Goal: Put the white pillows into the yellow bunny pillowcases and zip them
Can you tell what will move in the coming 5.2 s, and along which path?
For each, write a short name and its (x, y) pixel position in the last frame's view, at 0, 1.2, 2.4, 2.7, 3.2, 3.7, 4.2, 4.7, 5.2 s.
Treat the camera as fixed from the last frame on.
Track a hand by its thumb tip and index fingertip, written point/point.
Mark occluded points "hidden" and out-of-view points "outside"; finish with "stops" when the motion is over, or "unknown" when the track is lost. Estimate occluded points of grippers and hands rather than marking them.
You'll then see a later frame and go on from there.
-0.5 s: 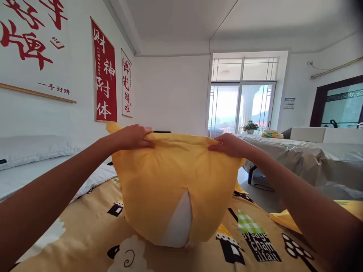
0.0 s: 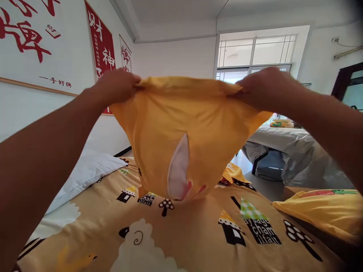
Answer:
pillow in yellow bunny pillowcase: (181, 136) (184, 161) (169, 228) (169, 227) (171, 224) (172, 223) (173, 226) (173, 229) (174, 229)
left hand: (140, 94)/(134, 95) (188, 105)/(184, 104) (141, 180)/(141, 173) (144, 209)/(148, 200) (124, 189)/(123, 195) (126, 188)/(124, 187) (168, 202)/(165, 190) (153, 204)/(152, 189) (125, 204)/(123, 196)
right hand: (230, 104)/(239, 109) (207, 97)/(214, 83) unknown

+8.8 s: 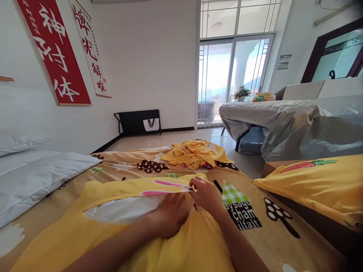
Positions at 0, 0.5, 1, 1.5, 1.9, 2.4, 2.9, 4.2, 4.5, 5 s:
pillow in yellow bunny pillowcase: (150, 228) (148, 231) (150, 232) (147, 232) (147, 234) (149, 234) (152, 234) (148, 235) stops
right hand: (193, 188)/(191, 188) (190, 190)/(188, 186) (200, 188)/(191, 181) (204, 189)/(198, 186) (202, 187)/(194, 181) (204, 188)/(197, 180) (205, 185)/(201, 180) (203, 188)/(198, 183) (205, 189)/(198, 182) (199, 186)/(196, 185)

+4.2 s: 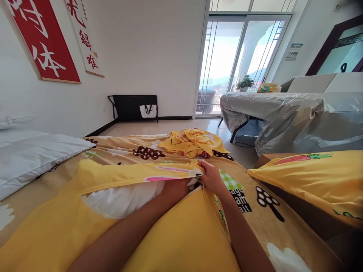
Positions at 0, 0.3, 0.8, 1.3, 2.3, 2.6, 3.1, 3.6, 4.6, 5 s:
left hand: (192, 184)/(196, 171) (196, 189)/(201, 178) (195, 190)/(200, 179) (192, 189)/(198, 188) (193, 180)/(197, 172) (193, 180)/(197, 174) (189, 176)/(191, 166) (190, 179)/(192, 171) (191, 187)/(196, 187) (190, 183)/(196, 178)
right hand: (202, 176)/(197, 171) (204, 177)/(197, 170) (198, 174)/(195, 172) (198, 173)/(193, 172) (195, 172)/(190, 164) (196, 173)/(189, 164) (199, 173)/(192, 166) (198, 174)/(198, 178) (201, 175)/(196, 175) (200, 176)/(192, 172)

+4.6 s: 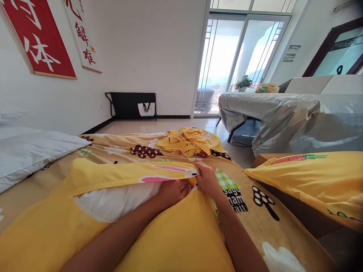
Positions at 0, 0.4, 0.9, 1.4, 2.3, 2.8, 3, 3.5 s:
pillow in yellow bunny pillowcase: (142, 218) (141, 216) (140, 216) (140, 216) (143, 217) (144, 215) (144, 214) (135, 211)
left hand: (189, 186)/(193, 186) (188, 183)/(194, 178) (187, 178)/(190, 169) (188, 180)/(188, 168) (187, 177)/(191, 175) (187, 178)/(191, 176) (186, 177)/(190, 175) (182, 184)/(184, 182)
right hand: (198, 174)/(193, 174) (197, 175)/(189, 171) (193, 174)/(186, 170) (194, 175)/(187, 170) (193, 171)/(189, 170) (188, 179)/(185, 180) (187, 176)/(184, 177) (196, 158)/(198, 158)

